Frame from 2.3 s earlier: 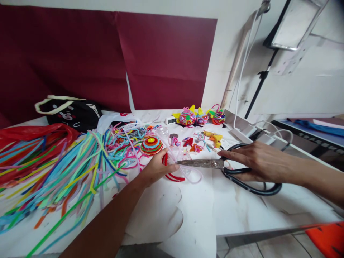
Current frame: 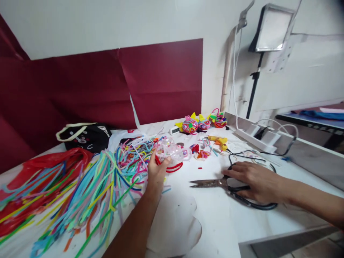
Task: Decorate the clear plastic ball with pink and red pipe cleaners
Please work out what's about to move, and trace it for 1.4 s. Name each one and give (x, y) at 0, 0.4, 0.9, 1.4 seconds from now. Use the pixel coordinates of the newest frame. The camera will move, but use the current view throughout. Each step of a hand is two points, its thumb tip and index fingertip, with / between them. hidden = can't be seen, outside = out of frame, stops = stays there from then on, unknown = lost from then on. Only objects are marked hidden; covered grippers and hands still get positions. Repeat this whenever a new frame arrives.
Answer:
right hand: (238, 190)/(223, 176) (201, 167)/(198, 154) (189, 148)/(190, 152) (184, 145)/(188, 147)

